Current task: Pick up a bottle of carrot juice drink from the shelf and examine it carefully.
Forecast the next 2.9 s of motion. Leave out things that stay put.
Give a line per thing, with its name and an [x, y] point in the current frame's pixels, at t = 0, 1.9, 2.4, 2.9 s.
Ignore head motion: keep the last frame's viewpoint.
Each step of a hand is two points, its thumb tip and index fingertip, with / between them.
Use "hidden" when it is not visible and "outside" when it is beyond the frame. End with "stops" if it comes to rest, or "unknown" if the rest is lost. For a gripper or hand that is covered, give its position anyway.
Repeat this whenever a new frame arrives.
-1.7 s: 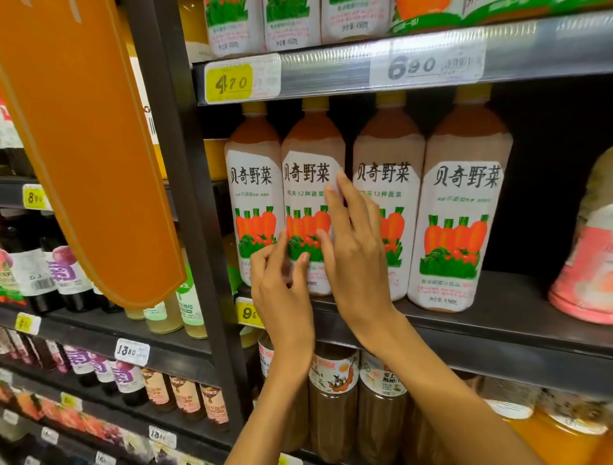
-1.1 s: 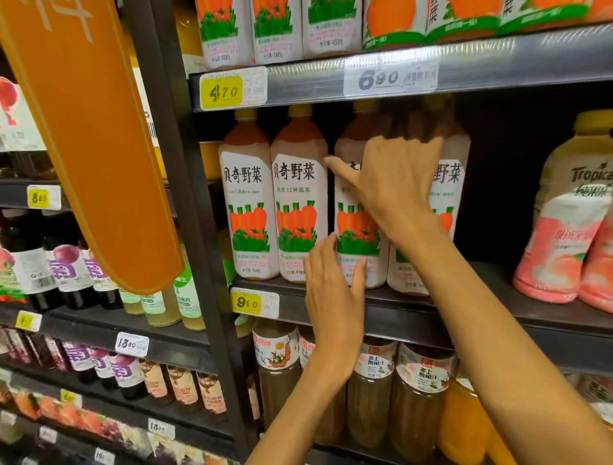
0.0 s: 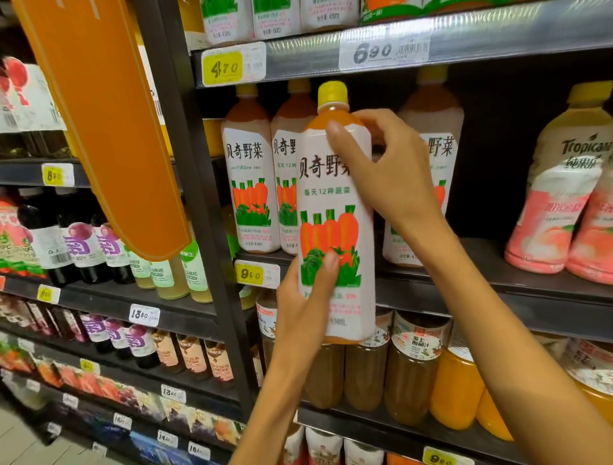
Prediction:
carrot juice bottle with white label and yellow cap: [335, 219] [328, 339] [339, 327] [327, 331]
left hand: [340, 264]/[343, 248] [327, 379]/[347, 367] unknown
right hand: [330, 123]/[344, 122] [320, 227]/[305, 245] [329, 230]/[301, 238] [314, 236]/[287, 246]

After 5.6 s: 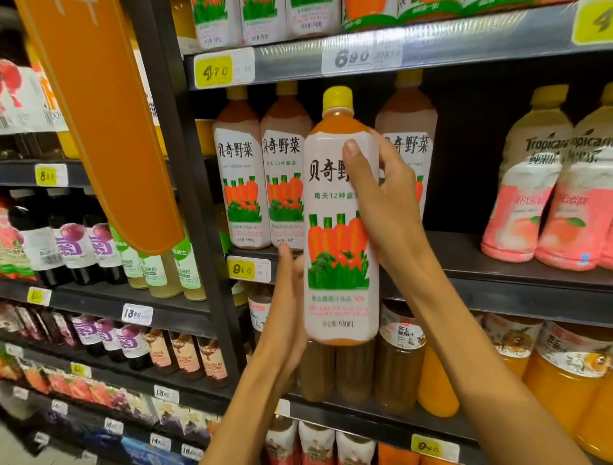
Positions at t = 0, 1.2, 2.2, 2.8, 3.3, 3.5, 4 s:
carrot juice bottle with white label and yellow cap: [341, 221] [338, 177] [339, 169] stops
carrot juice bottle with white label and yellow cap: [409, 158] [409, 158] [403, 167] [440, 242] [429, 300] [417, 297] [437, 326]
left hand: [288, 246]/[328, 239] [331, 223]/[317, 205] [353, 229]/[327, 204] [451, 282]/[428, 267] [415, 328]/[438, 325] [383, 314]/[418, 314] [380, 339]/[433, 351]
right hand: [345, 146]/[346, 133] [340, 136]/[363, 105] [391, 169]/[409, 165] [438, 216]/[412, 218] [459, 208]/[415, 215] [441, 215]/[417, 212] [453, 245]/[428, 245]

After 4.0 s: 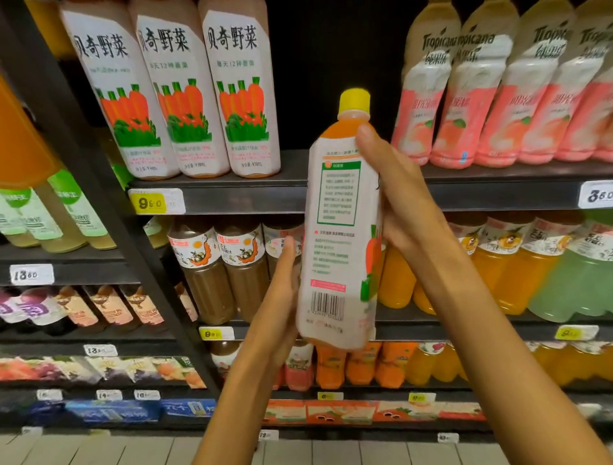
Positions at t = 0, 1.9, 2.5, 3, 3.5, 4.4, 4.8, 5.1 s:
carrot juice bottle with white label and yellow cap: [343, 222] [390, 218] [385, 171] [381, 201] [381, 202] [373, 201] [381, 204] [411, 275]
left hand: [296, 244]/[342, 246] [392, 252]/[417, 240] [375, 264]/[359, 230] [389, 262]/[341, 219] [370, 260]/[327, 208] [338, 221]/[363, 207] [331, 220]/[364, 220] [371, 271]/[383, 273]
right hand: [353, 143]/[333, 148] [370, 108]/[339, 126] [388, 115]/[371, 93] [385, 195]/[371, 128] [409, 225]/[385, 123] [392, 97]/[347, 117] [383, 121]/[364, 127] [469, 194]/[448, 204]

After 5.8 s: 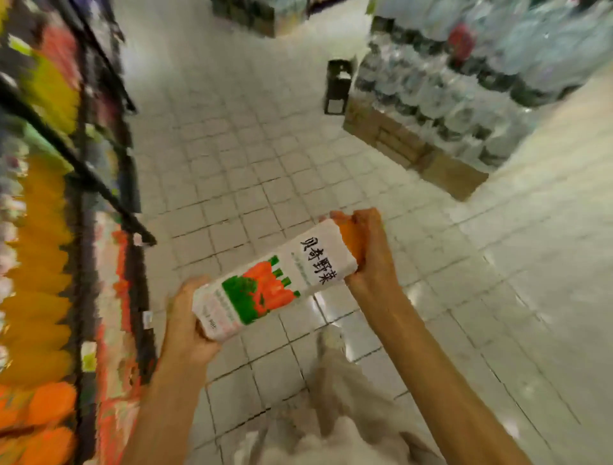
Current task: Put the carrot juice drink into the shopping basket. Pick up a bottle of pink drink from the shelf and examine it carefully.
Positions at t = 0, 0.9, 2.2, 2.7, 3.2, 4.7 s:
carrot juice bottle with white label and yellow cap: [283, 276] outside outside outside outside hidden
left hand: [221, 283]/[215, 288] outside outside outside outside [369, 441]/[362, 424]
right hand: [343, 213]/[326, 215] outside outside outside outside [355, 305]/[351, 311]

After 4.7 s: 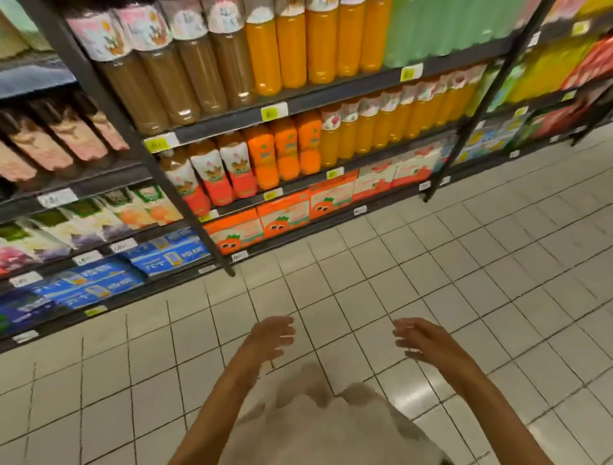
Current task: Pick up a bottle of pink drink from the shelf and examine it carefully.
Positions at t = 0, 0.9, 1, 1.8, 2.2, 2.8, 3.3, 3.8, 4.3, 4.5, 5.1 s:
left hand: [285, 320]/[296, 321] outside outside outside outside outside outside outside outside outside outside
right hand: [399, 328]/[392, 324] outside outside outside outside outside outside outside outside outside outside

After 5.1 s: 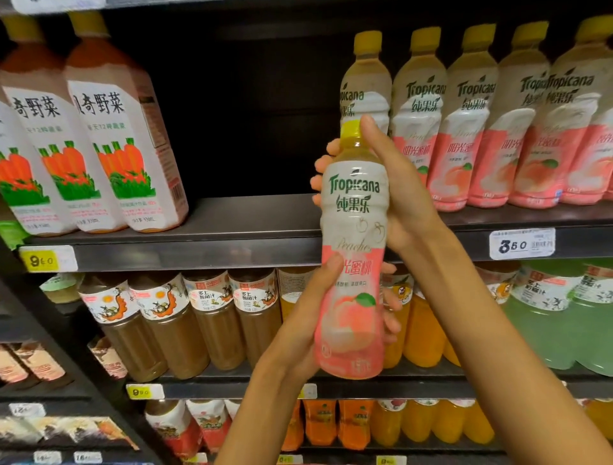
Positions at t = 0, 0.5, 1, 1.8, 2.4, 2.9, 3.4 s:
pink Tropicana peach drink bottle: [351, 251] [345, 244] [339, 210] [342, 230] [348, 256] [365, 262] [370, 265]
left hand: [354, 255]/[400, 272] [329, 249]/[375, 262] [349, 238]/[349, 233] [350, 285]/[350, 266] [380, 320]/[358, 288] [375, 330]/[354, 270] [358, 299]/[374, 296]
right hand: [354, 120]/[323, 152] [343, 130]/[318, 151] [340, 112]/[317, 119] [358, 130]/[339, 128] [348, 158]/[322, 145] [356, 228]/[346, 213] [373, 152]/[364, 159]

